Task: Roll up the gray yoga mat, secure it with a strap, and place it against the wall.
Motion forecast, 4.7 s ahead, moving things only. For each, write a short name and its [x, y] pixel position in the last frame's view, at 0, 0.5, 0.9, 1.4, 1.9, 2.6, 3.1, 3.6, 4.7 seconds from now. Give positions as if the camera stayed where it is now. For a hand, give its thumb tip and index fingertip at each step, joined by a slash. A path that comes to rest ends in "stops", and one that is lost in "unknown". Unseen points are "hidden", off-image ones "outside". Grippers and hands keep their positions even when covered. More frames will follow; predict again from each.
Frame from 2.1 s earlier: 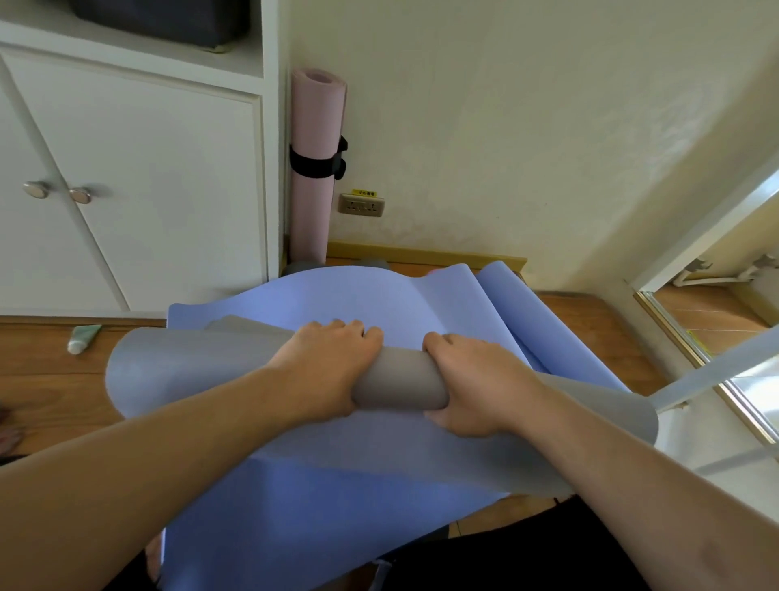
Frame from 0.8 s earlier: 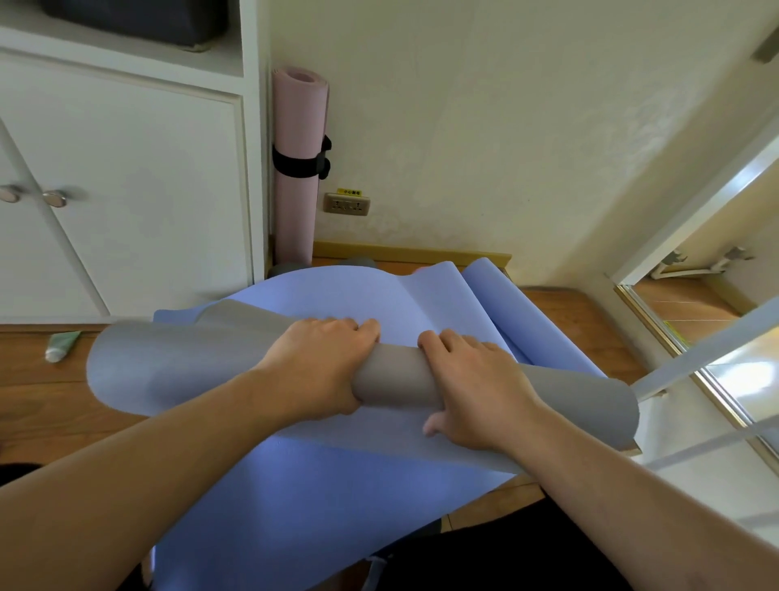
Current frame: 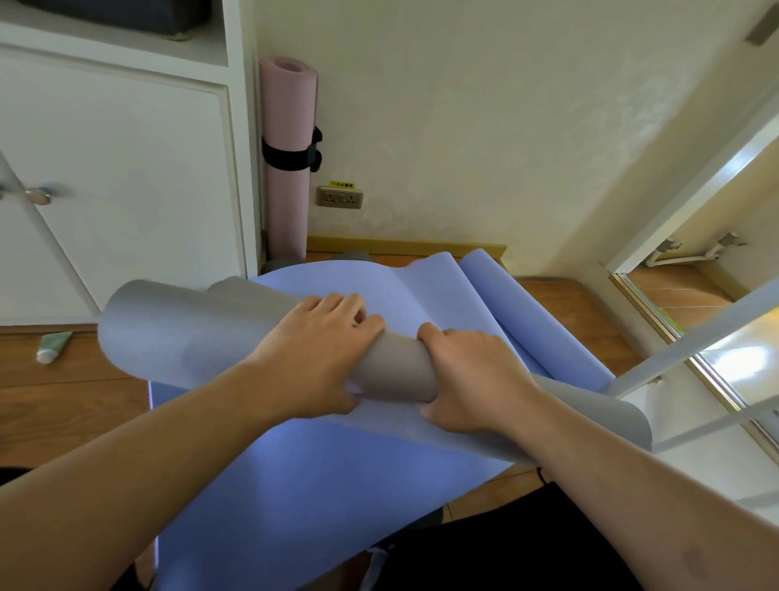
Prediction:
gray yoga mat: [389, 369] [387, 372] [384, 374] [384, 375] [383, 379] [384, 388] [379, 379] [380, 373] [376, 371]
left hand: [365, 395]/[377, 330] [361, 392]/[371, 335] [359, 385]/[370, 327] [362, 392]/[366, 335] [357, 400]/[363, 345] [353, 417]/[361, 357] [349, 402]/[356, 344] [353, 394]/[359, 337] [349, 392]/[357, 334]
right hand: [423, 396]/[431, 354] [421, 403]/[428, 359] [413, 430]/[424, 356] [413, 432]/[422, 359] [417, 424]/[425, 362] [425, 431]/[430, 365] [419, 431]/[424, 354] [423, 408]/[419, 345] [412, 422]/[411, 327]

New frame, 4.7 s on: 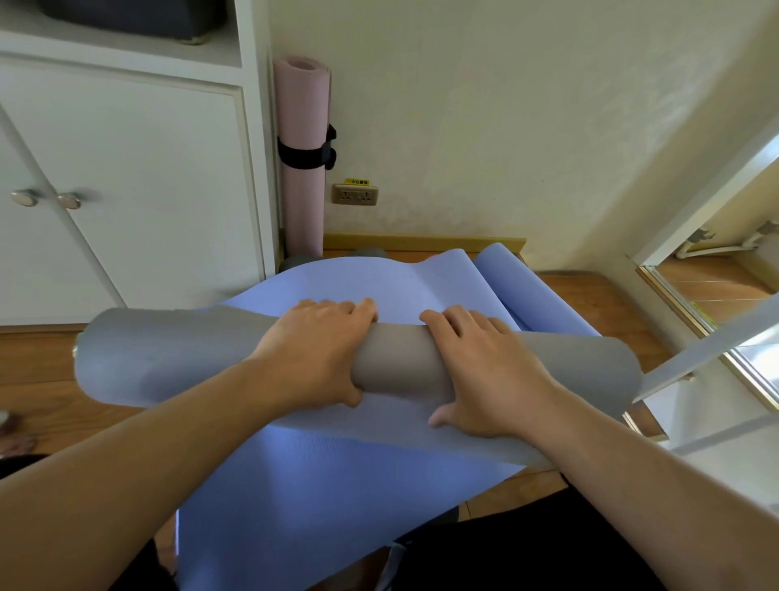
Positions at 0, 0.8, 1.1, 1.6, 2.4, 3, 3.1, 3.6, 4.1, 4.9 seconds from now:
left hand: [362, 387]/[370, 329] [357, 403]/[376, 323] [362, 394]/[369, 325] [356, 392]/[366, 325] [354, 405]/[375, 314] [356, 406]/[368, 312] [361, 397]/[366, 321] [354, 410]/[367, 318] [356, 412]/[369, 313] [357, 392]/[368, 322]
right hand: [426, 417]/[424, 321] [431, 393]/[428, 338] [429, 414]/[423, 317] [422, 417]/[417, 318] [418, 395]/[417, 331] [418, 400]/[418, 333] [417, 403]/[417, 329] [418, 394]/[419, 331] [421, 394]/[415, 328] [407, 411]/[404, 304]

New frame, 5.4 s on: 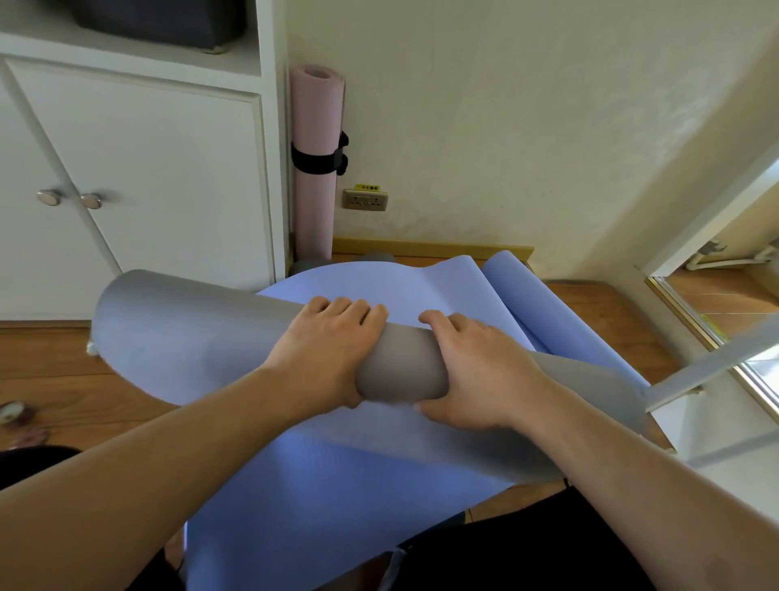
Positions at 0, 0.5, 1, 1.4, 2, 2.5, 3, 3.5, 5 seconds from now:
gray yoga mat: [396, 369] [395, 371] [388, 368] [380, 369] [384, 367] stops
left hand: [363, 398]/[377, 320] [363, 401]/[378, 313] [359, 405]/[377, 305] [367, 399]/[370, 322] [366, 397]/[365, 319] [362, 395]/[361, 325] [365, 392]/[368, 318] [364, 396]/[376, 309] [363, 397]/[370, 320]
right hand: [412, 407]/[418, 318] [413, 404]/[417, 335] [409, 392]/[413, 322] [412, 405]/[409, 320] [412, 401]/[412, 314] [416, 413]/[412, 307] [416, 413]/[415, 298] [410, 398]/[412, 303] [409, 422]/[403, 297]

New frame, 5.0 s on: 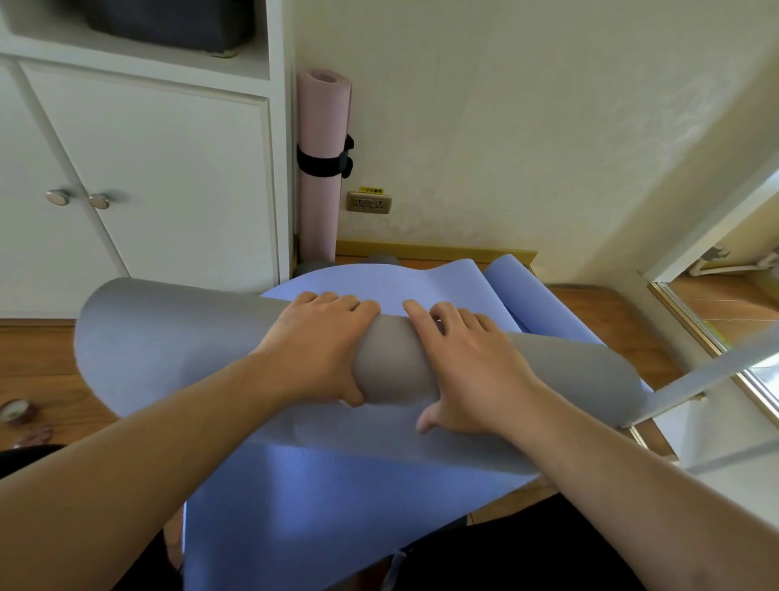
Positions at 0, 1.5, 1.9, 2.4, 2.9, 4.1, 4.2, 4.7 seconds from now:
gray yoga mat: [389, 366] [392, 368] [382, 365] [384, 363] [377, 365] [374, 355] stops
left hand: [368, 399]/[376, 322] [367, 417]/[386, 316] [368, 405]/[369, 334] [364, 407]/[372, 330] [370, 424]/[407, 310] [372, 404]/[386, 315] [373, 407]/[386, 316] [349, 398]/[374, 309]
right hand: [413, 425]/[409, 300] [411, 404]/[411, 320] [413, 417]/[400, 302] [411, 413]/[402, 300] [404, 409]/[405, 334] [404, 419]/[404, 300] [395, 406]/[407, 309] [409, 408]/[407, 315]

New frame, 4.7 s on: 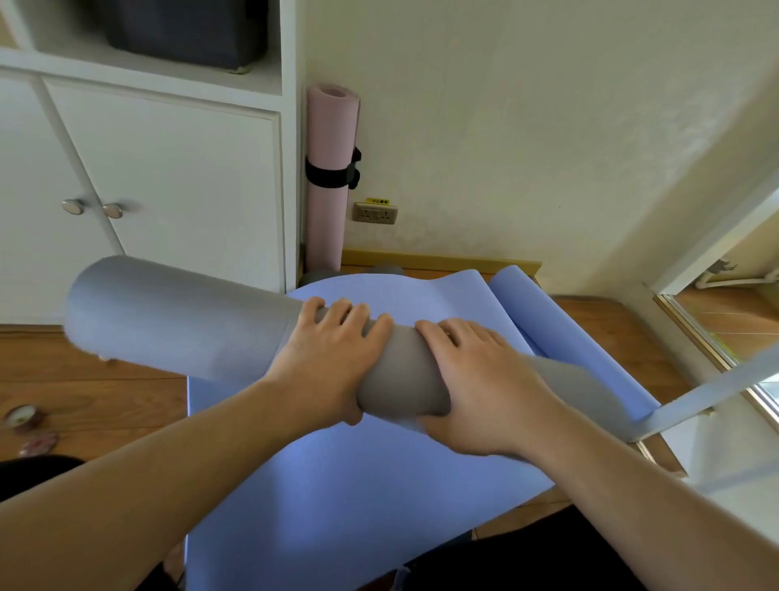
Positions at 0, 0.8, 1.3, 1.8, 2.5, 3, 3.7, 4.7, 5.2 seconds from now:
gray yoga mat: [377, 362] [362, 353] [295, 354] [153, 362] [113, 358] [34, 304] outside [36, 333] [12, 335]
left hand: [356, 409]/[381, 320] [360, 406]/[374, 315] [326, 418]/[345, 296] [179, 441]/[204, 310] [109, 436]/[93, 300] [85, 382]/[38, 302] outside outside outside
right hand: [416, 420]/[415, 327] [417, 411]/[397, 304] [330, 414]/[351, 323] [185, 401]/[202, 348] [111, 285]/[132, 315] [42, 140]/[33, 201] [33, 214]/outside [40, 193]/[37, 168] outside

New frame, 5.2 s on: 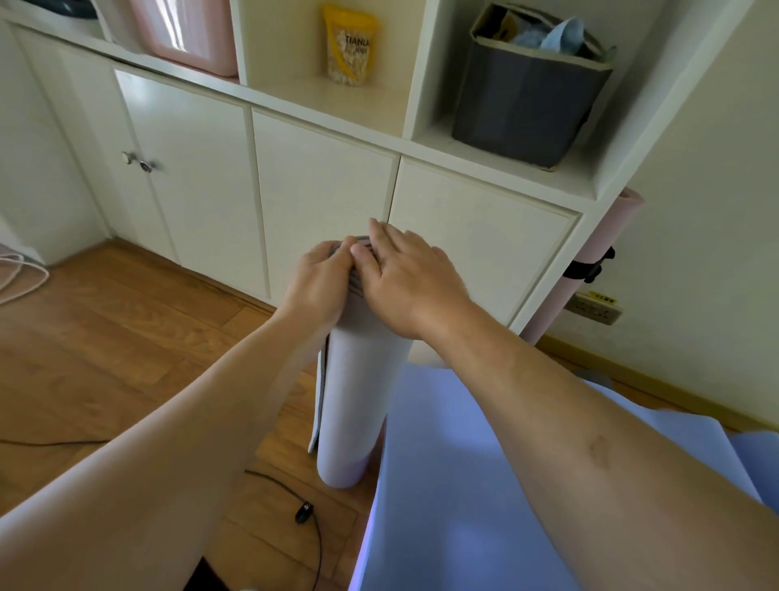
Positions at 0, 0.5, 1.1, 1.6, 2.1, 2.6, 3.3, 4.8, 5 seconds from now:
gray yoga mat: [362, 372] [363, 369] [359, 369] [363, 372] [361, 373] [376, 375] [505, 388] outside outside
left hand: [353, 243]/[376, 246] [372, 254]/[387, 238] [355, 249]/[365, 237] [348, 244]/[367, 248] [348, 258]/[365, 243] [366, 254]/[375, 253] [736, 453]/[662, 261] outside outside
right hand: [357, 242]/[372, 217] [377, 240]/[382, 217] [380, 234]/[384, 214] [406, 266]/[404, 258] [406, 272]/[391, 265] [367, 314]/[410, 268] [710, 350]/[693, 335] outside outside

